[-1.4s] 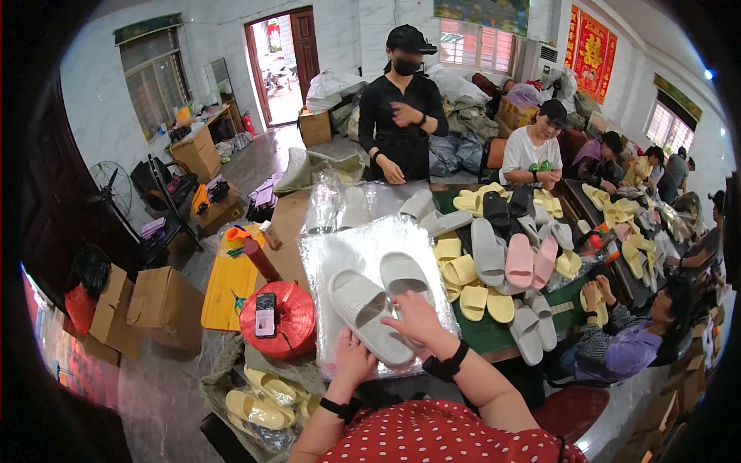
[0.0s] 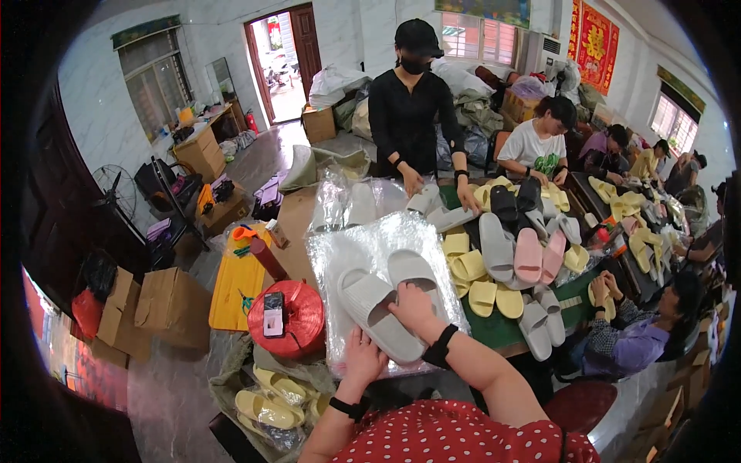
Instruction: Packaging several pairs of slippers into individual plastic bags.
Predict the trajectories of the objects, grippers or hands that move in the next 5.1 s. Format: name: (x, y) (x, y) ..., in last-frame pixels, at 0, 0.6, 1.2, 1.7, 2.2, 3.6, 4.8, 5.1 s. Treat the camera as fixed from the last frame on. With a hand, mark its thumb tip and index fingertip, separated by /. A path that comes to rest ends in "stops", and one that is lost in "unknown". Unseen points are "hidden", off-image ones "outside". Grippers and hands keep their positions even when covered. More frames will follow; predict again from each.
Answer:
pair of gray slippers: (395, 301) (473, 293) (500, 328) (482, 340) (454, 347) (430, 334) (420, 325) (409, 307)
clear plastic bag: (380, 281) (380, 281) (390, 289) (383, 293) (381, 284) (367, 283) (382, 283) (387, 295)
left hand: (386, 350)/(378, 331) (395, 359)/(379, 324) (393, 351)/(390, 321) (377, 332)/(382, 325) (383, 316)/(389, 311) (402, 334)/(402, 308) (413, 357)/(431, 338) (417, 366)/(438, 347)
right hand: (388, 304)/(402, 291) (480, 299)/(487, 296) (505, 339)/(508, 320) (489, 348)/(491, 331) (468, 360)/(471, 335) (429, 342)/(440, 339) (427, 339)/(434, 333) (416, 326)/(415, 322)

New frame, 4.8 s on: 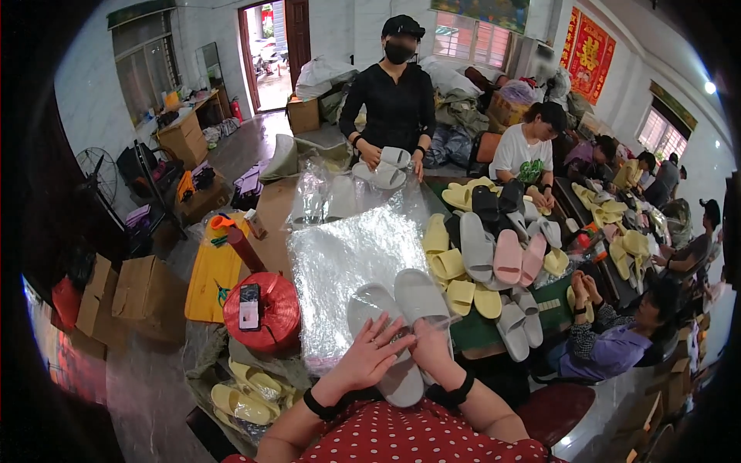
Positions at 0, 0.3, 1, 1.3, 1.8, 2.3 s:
pair of gray slippers: (402, 324) (391, 305) (379, 286) (373, 263) (369, 282) (368, 281)
left hand: (394, 356)/(413, 337) (398, 365)/(420, 347) (376, 379)/(401, 367) (361, 362)/(378, 350) (366, 377)/(356, 334) (342, 367)/(352, 349)
right hand: (408, 338)/(415, 332) (397, 325)/(397, 321) (379, 287)/(390, 286) (372, 262)/(384, 263) (366, 342)/(368, 304) (360, 332)/(365, 301)

